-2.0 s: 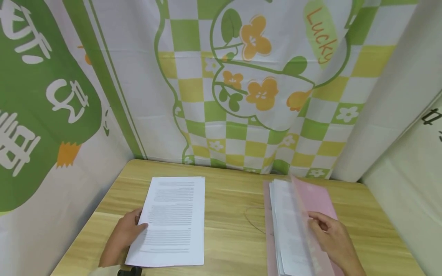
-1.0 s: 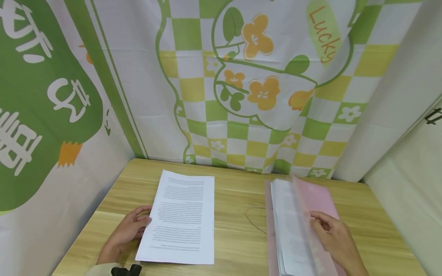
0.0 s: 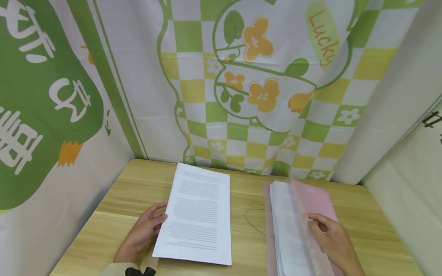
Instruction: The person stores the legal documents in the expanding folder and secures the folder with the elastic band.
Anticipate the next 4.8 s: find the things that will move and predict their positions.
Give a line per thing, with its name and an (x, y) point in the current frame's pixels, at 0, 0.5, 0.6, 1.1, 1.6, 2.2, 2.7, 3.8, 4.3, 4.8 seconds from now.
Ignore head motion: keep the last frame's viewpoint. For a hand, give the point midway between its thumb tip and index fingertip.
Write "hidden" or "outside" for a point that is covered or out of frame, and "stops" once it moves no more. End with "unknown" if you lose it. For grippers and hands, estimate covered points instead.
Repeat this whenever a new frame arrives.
white printed documents: (198, 214) (218, 213) (221, 212) (237, 214) (246, 217) (256, 217) (264, 219) (278, 223) (281, 224) (282, 225)
left hand: (172, 208) (191, 206) (195, 206) (209, 205) (218, 206) (228, 205) (237, 206) (257, 215) (264, 215) (269, 216)
right hand: (308, 216) (306, 216) (305, 216) (301, 218) (298, 219) (298, 219) (300, 219) (297, 219) stops

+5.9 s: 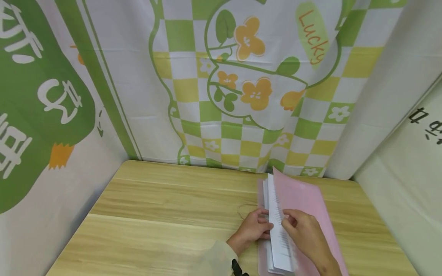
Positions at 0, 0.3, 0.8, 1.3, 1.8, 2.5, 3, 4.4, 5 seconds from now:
thin elastic band: (239, 211) (239, 211) (239, 211) (239, 211) (239, 211) (239, 211) (241, 228) (258, 217) (269, 215)
left hand: (275, 219) (278, 220) (278, 222) (275, 220) (273, 220) (254, 212) (241, 219) (258, 214) (269, 214)
right hand: (286, 214) (285, 215) (282, 217) (277, 215) (279, 219) (287, 221) (292, 221) (288, 222) (288, 222)

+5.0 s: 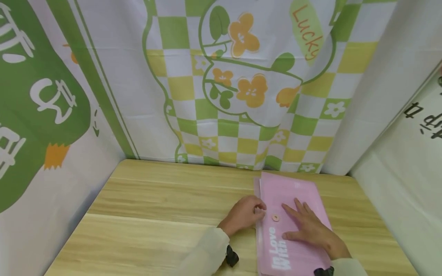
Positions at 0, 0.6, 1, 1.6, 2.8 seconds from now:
thin elastic band: (261, 212) (274, 217) (275, 216) hidden hidden
left hand: (266, 211) (275, 216) (275, 216) (278, 217) (278, 219)

